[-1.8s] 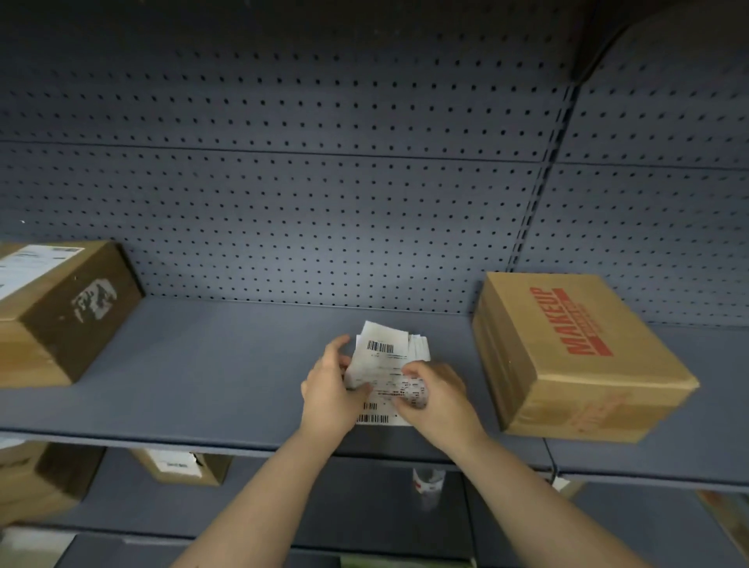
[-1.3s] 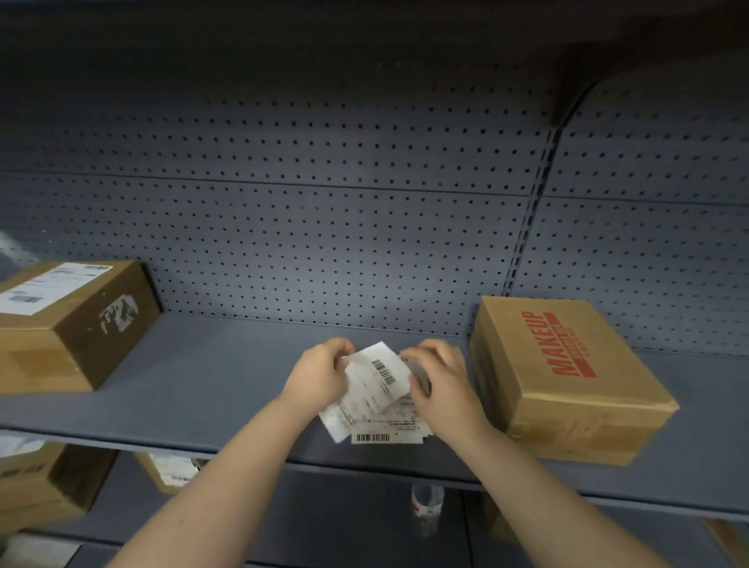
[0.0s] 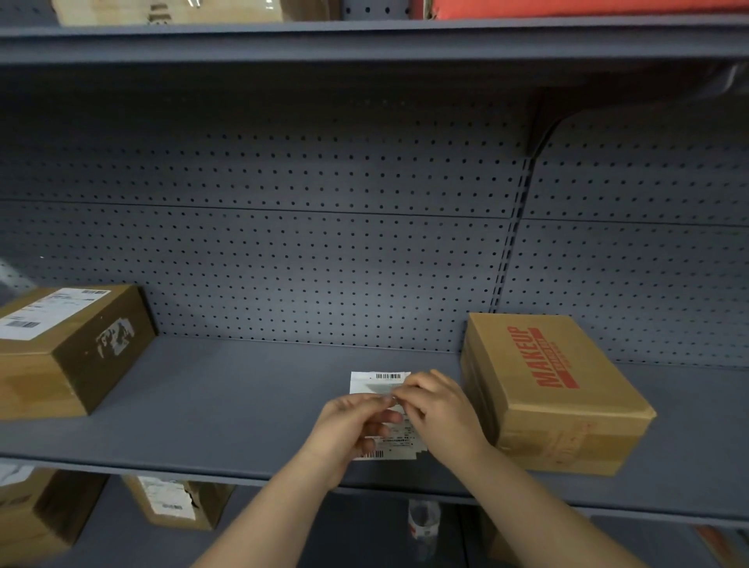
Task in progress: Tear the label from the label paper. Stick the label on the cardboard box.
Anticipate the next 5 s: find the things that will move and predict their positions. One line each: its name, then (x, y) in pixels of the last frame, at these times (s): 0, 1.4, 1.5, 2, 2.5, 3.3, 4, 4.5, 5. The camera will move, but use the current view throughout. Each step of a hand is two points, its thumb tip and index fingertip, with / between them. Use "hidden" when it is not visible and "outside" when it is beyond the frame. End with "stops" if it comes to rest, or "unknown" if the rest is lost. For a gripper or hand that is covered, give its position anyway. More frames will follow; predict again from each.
white barcode shipping label: (386, 398) (409, 399) (410, 399) (411, 387) (429, 322) (433, 300) (560, 329) (558, 340) (553, 349)
translucent white label backing paper: hidden (403, 395) (404, 395) (390, 384) (374, 370) stops
left hand: (392, 399)/(398, 405) (397, 394)/(415, 399) (399, 393)/(417, 399) (385, 402)/(385, 411) (334, 396)/(332, 402) (420, 275)/(440, 306) (552, 327)/(554, 321) (525, 327)/(534, 339) (523, 335)/(520, 338)
right hand: (403, 404)/(394, 393) (409, 395)/(408, 392) (411, 395)/(407, 391) (426, 370)/(423, 372) (466, 277)/(461, 282) (454, 296)/(447, 298) (583, 320)/(583, 326) (582, 333)/(582, 340) (572, 338)/(584, 349)

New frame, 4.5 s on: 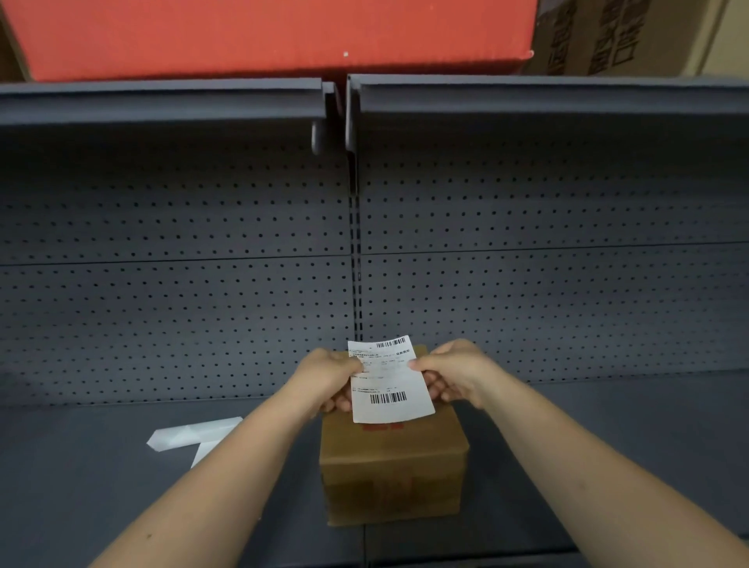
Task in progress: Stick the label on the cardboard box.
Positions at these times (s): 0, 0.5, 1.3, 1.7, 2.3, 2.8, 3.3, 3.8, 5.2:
white barcode shipping label: (389, 379) (388, 389) (387, 393) (386, 394) (386, 393) (386, 393) (393, 392) (379, 402) (382, 400)
left hand: (356, 369)/(363, 381) (360, 376)/(349, 381) (358, 383)/(341, 381) (363, 376)/(346, 382) (360, 395)/(372, 388) (344, 394)/(357, 388) (373, 389)/(380, 371) (356, 399)/(358, 382) (335, 371)/(359, 357)
right hand: (411, 369)/(416, 376) (408, 374)/(417, 386) (404, 381)/(418, 393) (407, 376)/(421, 387) (404, 396)/(391, 386) (420, 389)/(413, 387) (399, 380)/(389, 373) (410, 392)/(406, 381) (408, 372)/(397, 370)

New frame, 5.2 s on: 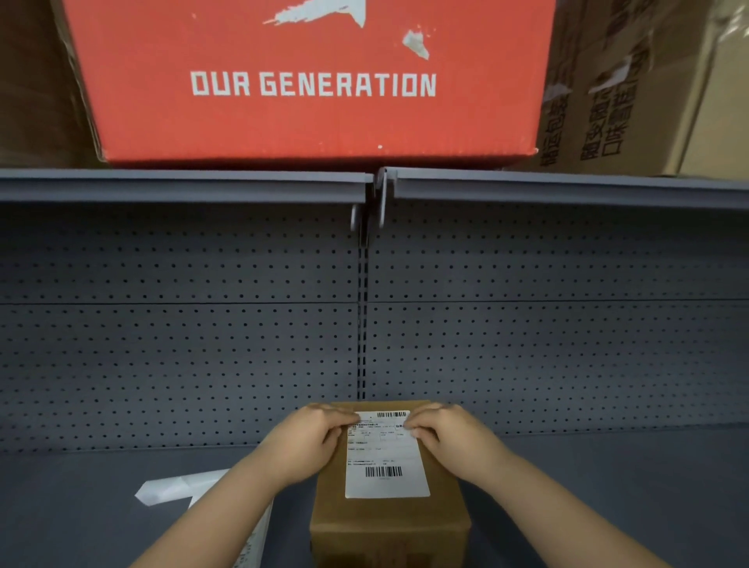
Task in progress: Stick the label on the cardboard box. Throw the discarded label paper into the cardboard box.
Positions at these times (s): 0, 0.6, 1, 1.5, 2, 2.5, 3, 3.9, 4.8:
translucent white label backing paper: (186, 486) (186, 486) (186, 486) (186, 486) (186, 486) (186, 486) (186, 486) (192, 478) (507, 497)
left hand: (340, 421)/(363, 407) (373, 475)/(393, 457) (341, 476)/(362, 468) (374, 495)/(395, 489) (316, 508)/(343, 500) (242, 480)/(261, 462) (117, 463)/(137, 435) (165, 485)/(193, 448) (475, 488)/(495, 456)
right hand: (413, 424)/(402, 421) (398, 471)/(380, 456) (428, 476)/(414, 458) (394, 487)/(378, 479) (443, 504)/(428, 492) (375, 469)/(361, 455) (218, 457)/(211, 437) (229, 473)/(219, 449) (567, 519)/(547, 468)

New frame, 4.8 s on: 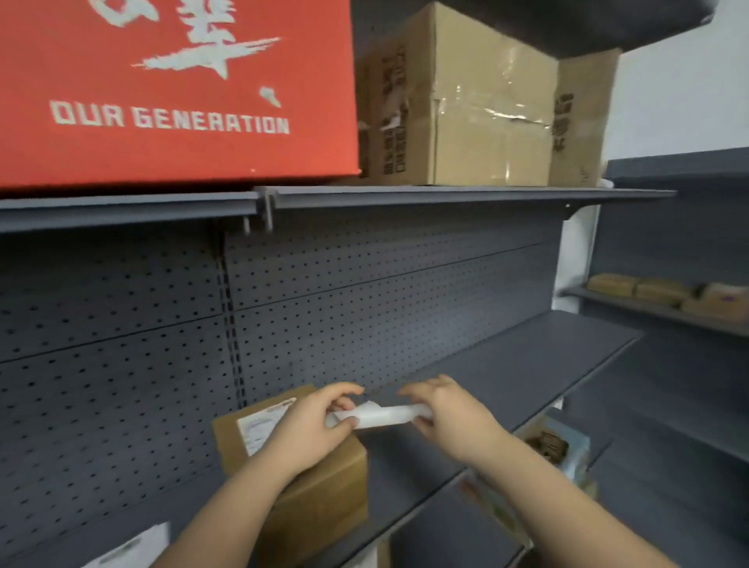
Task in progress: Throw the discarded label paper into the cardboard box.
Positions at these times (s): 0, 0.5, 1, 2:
translucent white label backing paper: (379, 415) (668, 438) (723, 471) (656, 540)
left hand: (358, 420)/(366, 391) (636, 442)/(644, 419) (688, 456)/(693, 437) (631, 458)/(633, 448)
right hand: (415, 410)/(399, 385) (721, 448)/(689, 417) outside/(740, 442) (667, 533)/(648, 508)

